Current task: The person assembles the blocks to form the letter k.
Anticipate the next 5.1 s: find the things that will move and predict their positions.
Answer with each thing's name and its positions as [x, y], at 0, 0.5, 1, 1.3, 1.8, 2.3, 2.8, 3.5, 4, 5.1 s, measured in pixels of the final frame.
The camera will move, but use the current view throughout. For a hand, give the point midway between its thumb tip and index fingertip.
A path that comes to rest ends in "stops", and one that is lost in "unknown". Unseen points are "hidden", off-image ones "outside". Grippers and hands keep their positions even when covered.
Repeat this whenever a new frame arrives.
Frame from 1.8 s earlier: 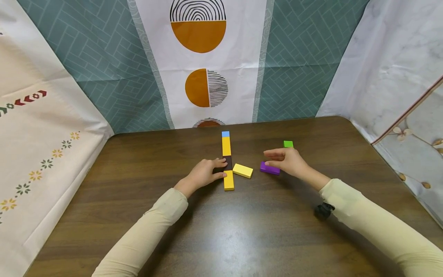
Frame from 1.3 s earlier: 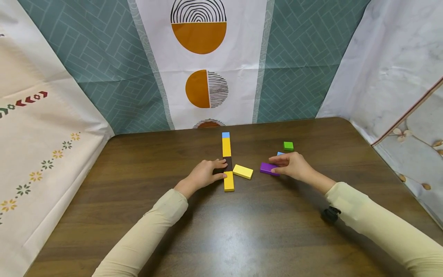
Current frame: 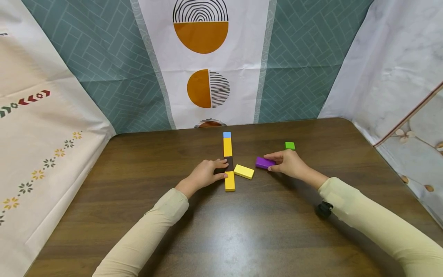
purple rectangular block: [265, 164] [259, 156] [252, 153] [248, 153] [244, 155] stops
right hand: [265, 164] [258, 156] [251, 151] [246, 153] [242, 155] [240, 156] [240, 156] [240, 156] [245, 146] [278, 149]

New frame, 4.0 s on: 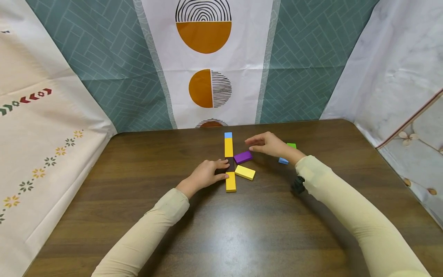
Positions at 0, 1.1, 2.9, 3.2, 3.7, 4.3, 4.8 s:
small light blue block: [284, 160] [284, 160] [269, 154] [265, 153] [259, 152] [256, 153] [255, 153]
right hand: [246, 146] [280, 150] [267, 153] [263, 152] [256, 151] stops

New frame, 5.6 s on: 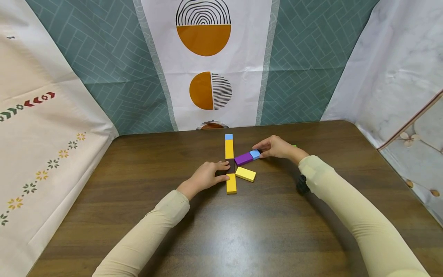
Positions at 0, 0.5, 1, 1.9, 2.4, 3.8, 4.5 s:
small green block: [294, 146] [294, 146] [294, 146] [294, 146] [291, 149] [284, 150] [274, 160]

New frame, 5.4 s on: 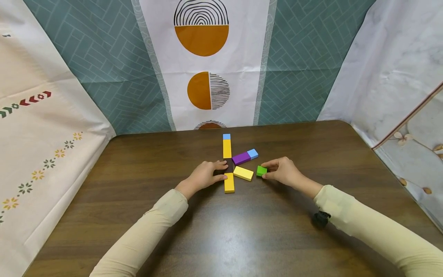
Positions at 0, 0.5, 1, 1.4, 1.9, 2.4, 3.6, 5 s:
right hand: [261, 172] [259, 176] [260, 178] [260, 179] [259, 179] [258, 179] [262, 171] [269, 164]

